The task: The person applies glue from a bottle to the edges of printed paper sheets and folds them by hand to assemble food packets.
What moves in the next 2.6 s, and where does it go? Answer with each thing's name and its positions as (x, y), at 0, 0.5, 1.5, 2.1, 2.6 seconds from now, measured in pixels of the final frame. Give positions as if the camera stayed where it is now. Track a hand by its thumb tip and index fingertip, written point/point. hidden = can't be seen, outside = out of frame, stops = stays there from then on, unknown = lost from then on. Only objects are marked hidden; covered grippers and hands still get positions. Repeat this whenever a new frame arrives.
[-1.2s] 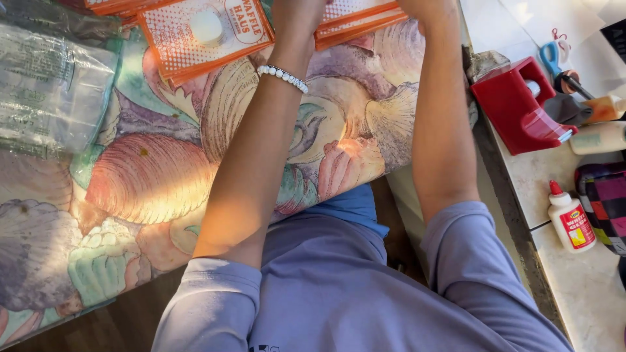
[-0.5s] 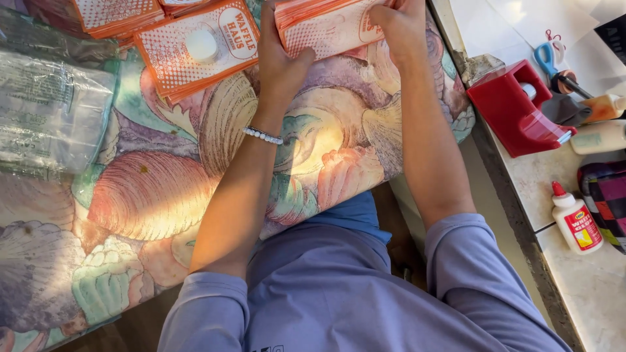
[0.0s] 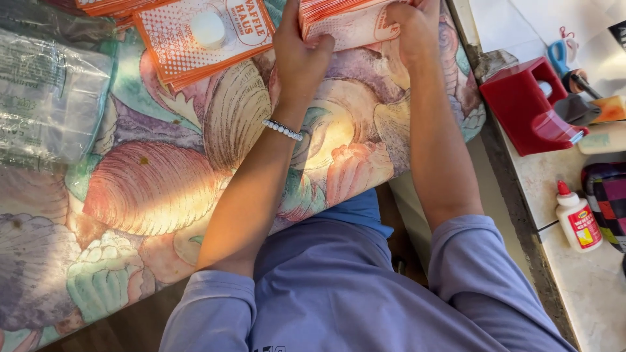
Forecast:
stack of orange and white Waffle Haus sheets: (352, 20) (349, 21) (256, 164) (243, 166) (236, 157)
left hand: (327, 35)/(321, 2) (325, 35)/(324, 14) (245, 171)/(233, 155) (226, 180)/(219, 166) (222, 173)/(221, 153)
right hand: (388, 20)/outside (386, 19)/(408, 3) (303, 112)/(297, 66) (299, 172)/(296, 172) (321, 127)/(334, 99)

